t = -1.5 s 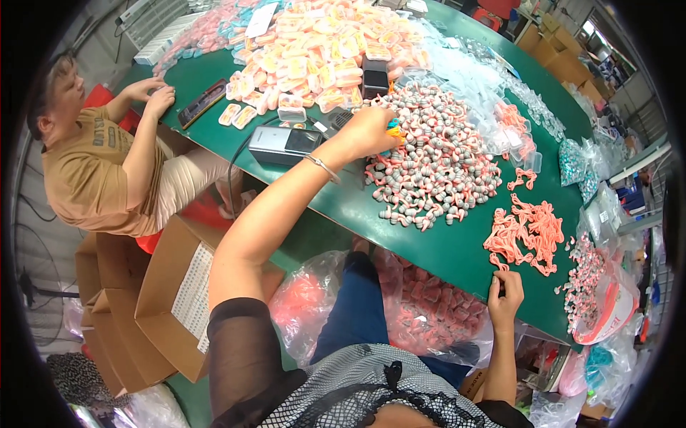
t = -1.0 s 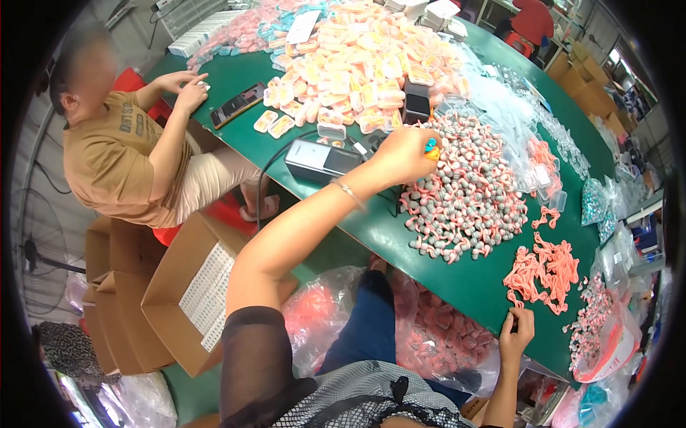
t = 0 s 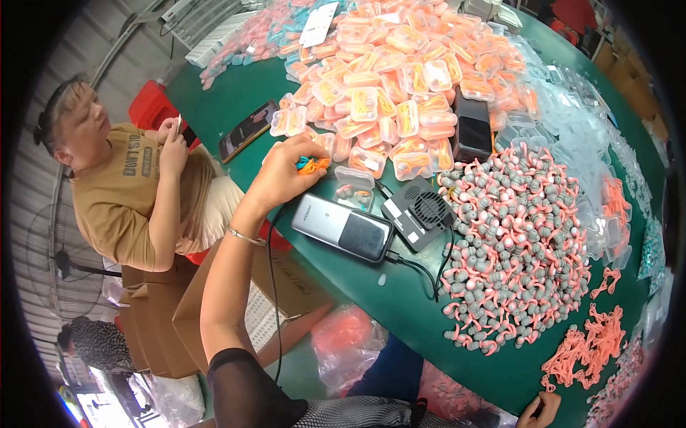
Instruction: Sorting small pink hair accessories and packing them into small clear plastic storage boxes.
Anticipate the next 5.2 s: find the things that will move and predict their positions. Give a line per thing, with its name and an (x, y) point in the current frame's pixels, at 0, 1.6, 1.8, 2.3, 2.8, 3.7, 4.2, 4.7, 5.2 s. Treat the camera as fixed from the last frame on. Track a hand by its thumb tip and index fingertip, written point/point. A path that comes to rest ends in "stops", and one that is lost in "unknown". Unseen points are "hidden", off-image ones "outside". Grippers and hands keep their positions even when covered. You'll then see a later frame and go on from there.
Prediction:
bunch of blue and orange corded earplugs: (312, 165) (320, 174) (318, 172) (321, 180) stops
small clear hinged plastic box: hidden hidden hidden hidden hidden (627, 274) (602, 247) (568, 407) (559, 415)
left hand: (321, 172)/(325, 158) (338, 179)/(341, 168) (338, 178)/(347, 162) (379, 226)/(398, 218) (527, 398)/(534, 393) (542, 357)/(555, 352) (541, 364)/(553, 356) (545, 329)/(554, 324) (564, 285)/(568, 283)
right hand: (540, 396)/(542, 393) (536, 401)/(540, 396) (535, 406)/(539, 399) (541, 393)/(544, 387) (543, 386)/(544, 385) (607, 321)/(609, 316) (600, 249)/(612, 232) (560, 400)/(563, 401) (559, 404)/(564, 401)

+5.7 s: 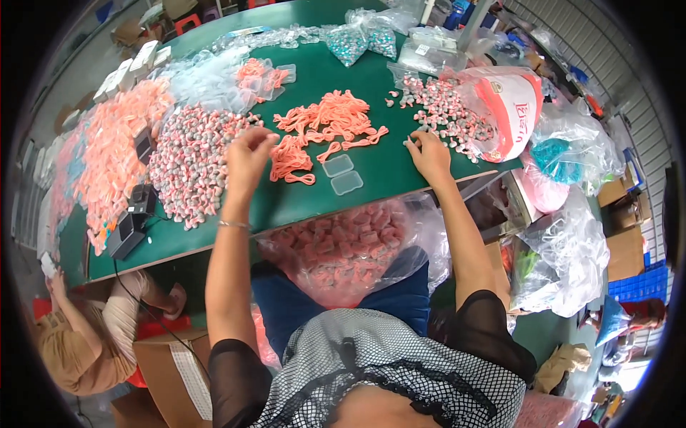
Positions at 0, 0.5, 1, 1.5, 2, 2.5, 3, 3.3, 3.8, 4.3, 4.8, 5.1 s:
small clear hinged plastic box: (343, 174) (343, 174) (341, 176) (340, 181) (337, 182) (336, 183) (336, 184) (338, 183) (338, 192) stops
coiled pink cord: (360, 142) (360, 142) (360, 142) (358, 155) (338, 185) (336, 188) stops
pink and gray earplugs: (272, 137) (345, 182) (343, 185) (342, 189) (343, 192) (344, 193) (344, 195) (346, 193) hidden hidden hidden hidden
small pink and gray clip: (408, 142) (359, 175) (352, 181) (351, 186) hidden hidden hidden hidden hidden hidden hidden hidden
left hand: (274, 137)/(273, 135) (347, 183)/(340, 180) (348, 196)/(336, 173) (345, 202)/(335, 180) (344, 203)/(334, 180) (345, 204)/(334, 181) (346, 205)/(335, 182) (346, 204)/(334, 182) (345, 204)/(329, 174) (338, 198)/(328, 188) (342, 201)/(334, 192) (344, 214)/(335, 195)
right hand: (411, 144)/(414, 137) (362, 176)/(360, 169) (365, 165)/(357, 154) (368, 157)/(369, 153) (355, 178)/(351, 171) (357, 184)/(352, 180) (364, 189)/(354, 179) (355, 165)/(348, 152) (357, 184)/(359, 175) (358, 190)/(359, 182) (356, 191)/(358, 185) (356, 195)/(357, 188)

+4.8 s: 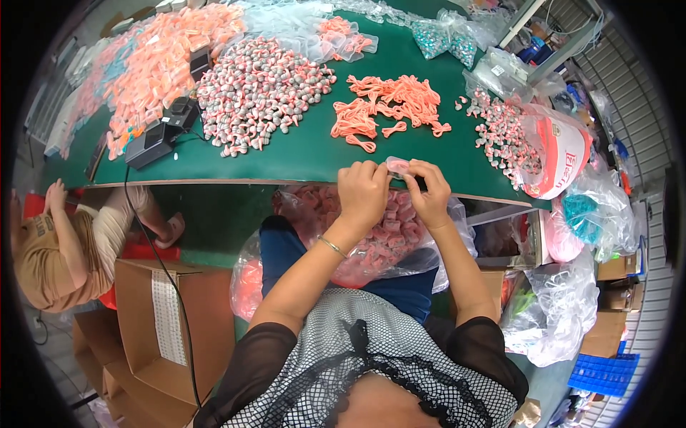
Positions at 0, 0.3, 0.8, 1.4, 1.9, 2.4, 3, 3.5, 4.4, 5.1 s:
small clear hinged plastic box: (398, 167) (397, 168) (392, 182) (379, 226) hidden hidden hidden hidden hidden hidden
bunch of empty clear plastic boxes: hidden hidden hidden hidden (273, 17) (284, 24) (325, 53) (339, 66) stops
left hand: (390, 179)/(386, 168) (388, 192)/(387, 171) (384, 195)/(388, 174) (373, 225)/(375, 213) (324, 142)/(322, 125) (334, 159)/(330, 146) (334, 150)/(329, 139) (331, 145)/(327, 138) (278, 118)/(278, 116) (320, 146)/(321, 141)
right hand: (406, 175)/(411, 169) (404, 178)/(409, 172) (398, 191)/(398, 178) (379, 232)/(380, 222) (331, 94)/(329, 87) (263, 30)/(276, 10) (311, 51)/(313, 41) (338, 47)/(344, 32) (427, 151)/(431, 141) (447, 153)/(450, 151)

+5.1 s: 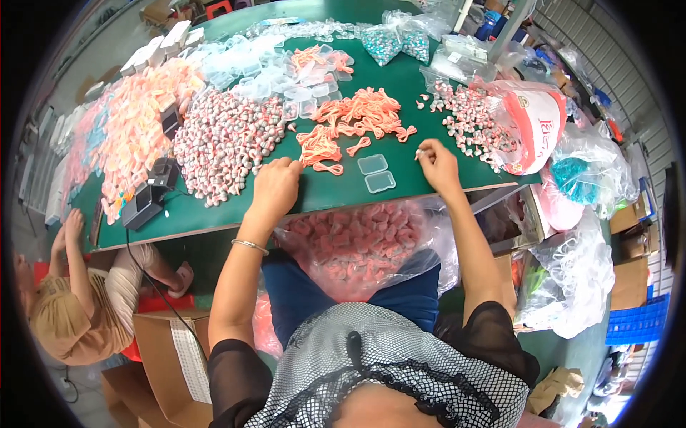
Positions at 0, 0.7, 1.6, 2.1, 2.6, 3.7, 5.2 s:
small clear hinged plastic box: (376, 173) (376, 173) (369, 179) (367, 177) (375, 178) (372, 184) (372, 196)
coiled pink cord: (358, 146) (358, 146) (365, 154) (367, 181) (373, 184) (371, 185) hidden
small pink and gray clip: (419, 154) (383, 177) (378, 184) hidden hidden hidden hidden
left hand: (294, 178)/(294, 173) (374, 181)/(372, 178) (369, 201)/(364, 179) (371, 198)/(365, 176) (371, 200)/(365, 176) (365, 190)/(360, 189) (365, 201)/(362, 189)
right hand: (420, 154)/(422, 151) (383, 180)/(384, 173) (375, 157)/(375, 151) (382, 184)/(377, 177) (378, 170)/(375, 158) (384, 192)/(385, 184) (378, 201)/(375, 188)

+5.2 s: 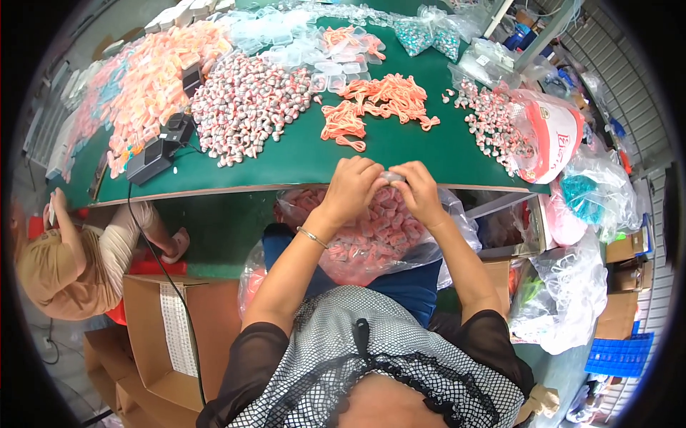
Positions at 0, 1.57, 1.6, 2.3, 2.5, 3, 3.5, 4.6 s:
pink and gray earplugs: hidden hidden hidden hidden hidden hidden (327, 150) (388, 169)
small pink and gray clip: hidden hidden hidden hidden hidden (469, 123) (432, 151) (396, 166)
left hand: (382, 182)/(381, 169) (359, 239)/(360, 228) (357, 238)/(359, 227) (301, 108)/(302, 106) (306, 101)/(304, 102) (313, 147)/(315, 141) (326, 153)/(325, 142) (391, 180)/(386, 163)
right hand: (395, 183)/(393, 170) (404, 171)/(403, 163) (405, 172)/(403, 163) (398, 157)/(397, 151) (404, 159)/(403, 152) (471, 128)/(471, 123) (433, 156)/(436, 152) (400, 165)/(400, 162)

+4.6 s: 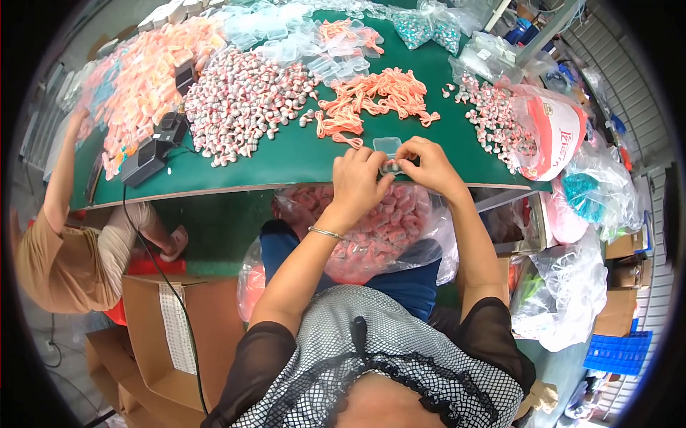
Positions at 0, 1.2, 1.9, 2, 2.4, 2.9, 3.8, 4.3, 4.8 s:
coiled pink cord: (347, 140) (383, 160) (390, 163) (390, 163) (391, 163) (389, 165) (393, 165) (391, 167) (375, 164)
left hand: (391, 178)/(385, 161) (387, 178)/(380, 151) (387, 179)/(384, 156) (386, 180)/(384, 157) (387, 180)/(383, 147) (382, 172)/(374, 160) (384, 187)/(383, 165) (376, 182)/(378, 168) (383, 174)/(385, 157)
right hand: (400, 162)/(400, 159) (398, 160)/(395, 155) (401, 163)/(398, 156) (401, 161)/(398, 151) (399, 149)/(399, 138) (402, 166)/(407, 160) (401, 177)/(404, 165) (399, 179)/(401, 166) (398, 177)/(400, 161)

